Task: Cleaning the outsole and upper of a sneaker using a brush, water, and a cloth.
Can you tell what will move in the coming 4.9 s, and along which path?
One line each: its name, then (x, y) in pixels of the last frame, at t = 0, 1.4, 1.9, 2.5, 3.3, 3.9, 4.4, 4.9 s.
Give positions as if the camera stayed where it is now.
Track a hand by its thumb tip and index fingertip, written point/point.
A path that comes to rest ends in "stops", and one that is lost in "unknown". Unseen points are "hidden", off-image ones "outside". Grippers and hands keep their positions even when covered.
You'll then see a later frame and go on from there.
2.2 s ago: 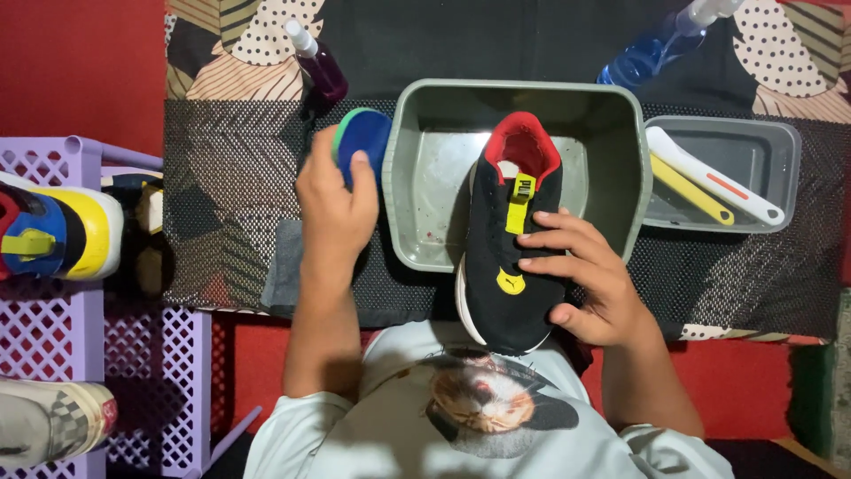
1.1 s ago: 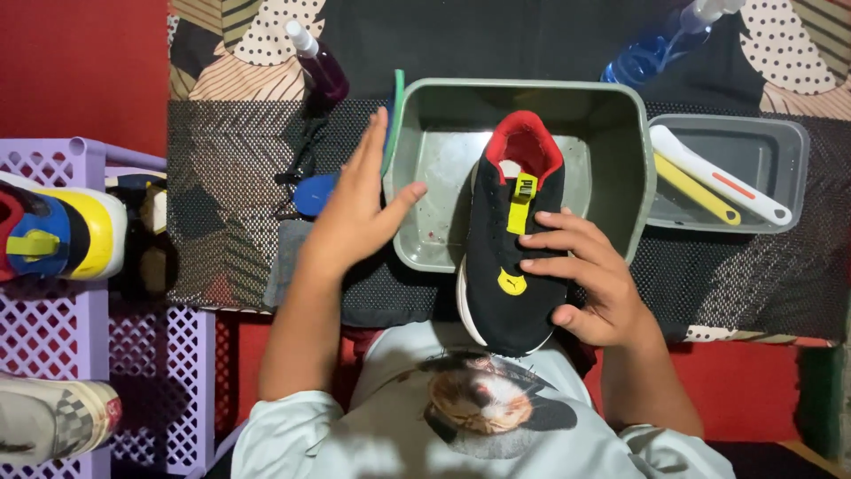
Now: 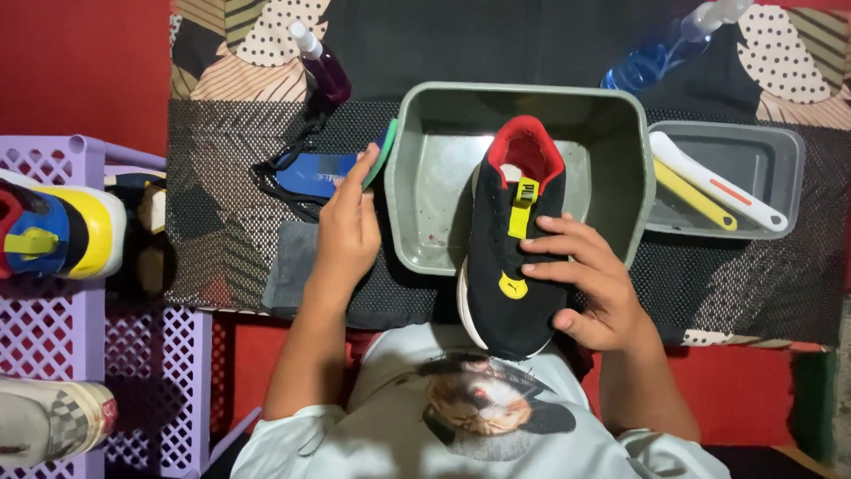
black sneaker with red lining: (515, 237) (560, 214) (532, 187) (525, 177) (581, 172) (561, 171) (565, 171) (548, 162)
left hand: (364, 191)/(373, 148) (443, 264)/(443, 259) (465, 286)/(468, 264) (519, 313)/(458, 192) (496, 314)/(460, 188) (490, 340)/(461, 214) (504, 289)/(488, 243) (511, 245)/(545, 241)
right hand: (557, 327)/(525, 269) (578, 339)/(555, 335) (514, 312)/(510, 274) (591, 265)/(628, 185) (546, 275)/(631, 158) (630, 229)/(589, 153) (679, 195)/(588, 162) (668, 232)/(660, 145)

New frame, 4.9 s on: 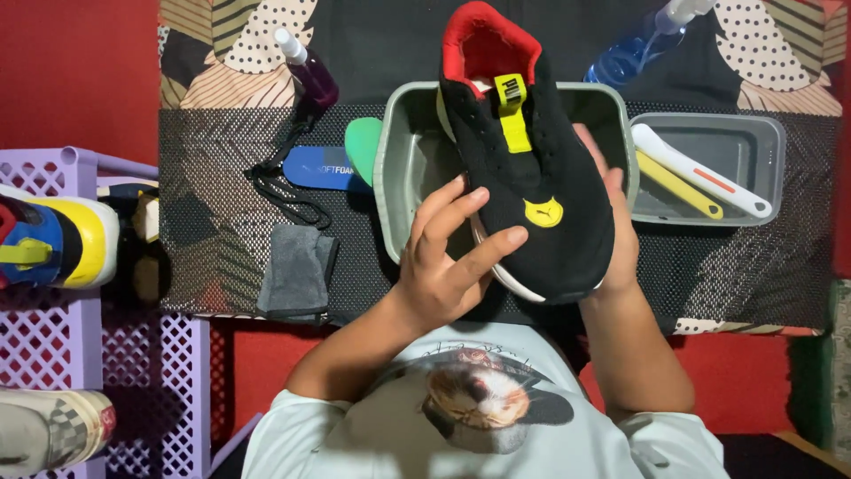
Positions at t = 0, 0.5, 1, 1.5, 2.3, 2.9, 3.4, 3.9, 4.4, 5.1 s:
black sneaker with red lining: (525, 157) (554, 151) (552, 179) (532, 182) (544, 218) (564, 211) (560, 189) (536, 163) (514, 163) (527, 154)
left hand: (493, 239)/(523, 233) (535, 287)/(501, 204) (433, 222)/(431, 155) (372, 258)/(403, 160) (430, 297)/(430, 176) (450, 304)/(424, 196) (485, 314)/(430, 211) (498, 304)/(439, 204) (502, 296)/(465, 239) (530, 203)/(518, 140)
right hand: (643, 220)/(634, 136) (598, 312)/(640, 208) (732, 252)/(673, 158) (683, 210)/(653, 143) (669, 232)/(673, 125) (576, 247)/(607, 153) (538, 243)/(567, 172) (549, 208)/(558, 157) (543, 205)/(597, 130) (488, 285)/(574, 161)

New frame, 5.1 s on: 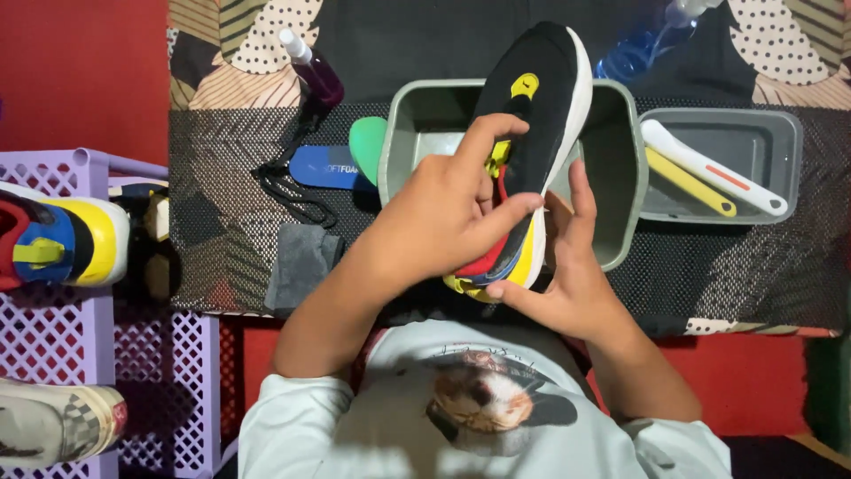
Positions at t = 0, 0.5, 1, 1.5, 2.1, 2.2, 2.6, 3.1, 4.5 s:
black sneaker with red lining: (532, 153) (522, 158) (525, 157) (529, 175) (528, 178) (525, 181) (533, 180) (534, 180) (528, 175)
blue spray bottle: (648, 40) (648, 40) (648, 40) (648, 40) (648, 40) (648, 40) (648, 40) (634, 48) (580, 203)
left hand: (534, 203)/(523, 139) (499, 197)/(503, 135) (493, 188)/(489, 152) (485, 193)/(478, 169) (488, 195)/(491, 156) (488, 197)/(487, 149) (493, 207)/(484, 153) (471, 201)/(491, 170) (470, 207)/(497, 165)
right hand: (492, 286)/(580, 160) (494, 291)/(588, 173) (478, 310)/(535, 214) (485, 319)/(539, 236) (489, 330)/(539, 238) (488, 332)/(540, 238) (565, 341)/(586, 210) (656, 11)/outside (584, 239)/(571, 189)

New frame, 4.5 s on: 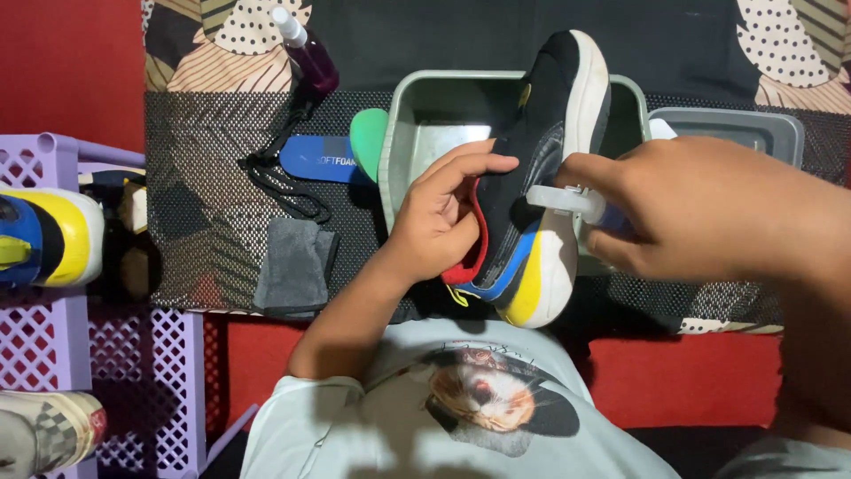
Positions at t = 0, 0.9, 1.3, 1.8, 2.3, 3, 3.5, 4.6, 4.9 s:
blue spray bottle: (609, 213) (624, 201) (735, 140) (654, 22) (648, 33) stops
yellow brush: (700, 182) (700, 182) (700, 182) (700, 182) (700, 182) (689, 187) (691, 190) (663, 215) (657, 214)
right hand: (596, 244)/(581, 191) (612, 233)/(599, 179) (684, 143)/(650, 85) outside (733, 106)/(756, 99) (712, 216)/(730, 215) (686, 219)/(714, 206) (650, 234)/(675, 205) (647, 243)/(667, 200)

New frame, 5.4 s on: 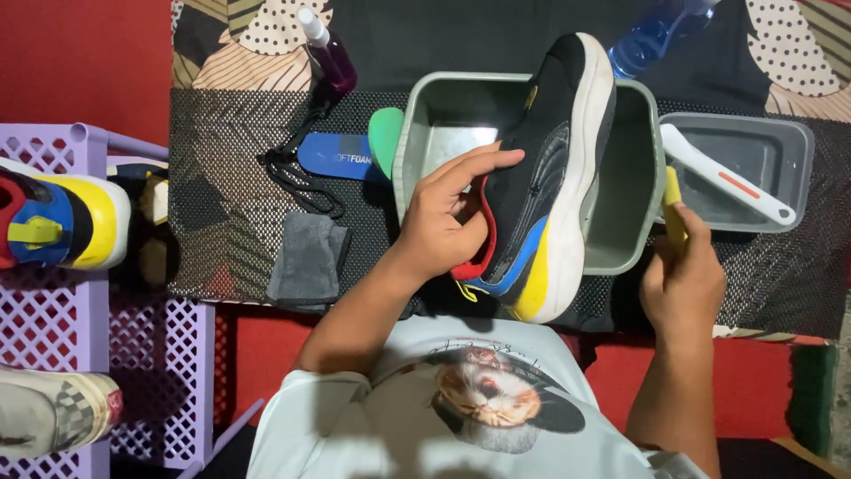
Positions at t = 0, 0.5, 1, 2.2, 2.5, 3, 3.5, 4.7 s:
black sneaker with red lining: (549, 178) (547, 182) (550, 180) (535, 160) stops
yellow brush: (674, 210) (681, 212) (697, 208) (687, 212) (697, 213) (687, 216) (704, 213) (701, 213)
left hand: (482, 203)/(512, 159) (478, 206)/(511, 160) (478, 213)/(511, 170) (468, 206)/(504, 156) (469, 206)/(504, 156) (468, 207)/(501, 147) stops
right hand: (666, 257)/(683, 208) (673, 243)/(697, 208) (677, 246)/(705, 211) (675, 254)/(704, 213) (675, 249)/(709, 215) (669, 248)/(702, 212) (677, 246)/(713, 216) (670, 246)/(700, 211)

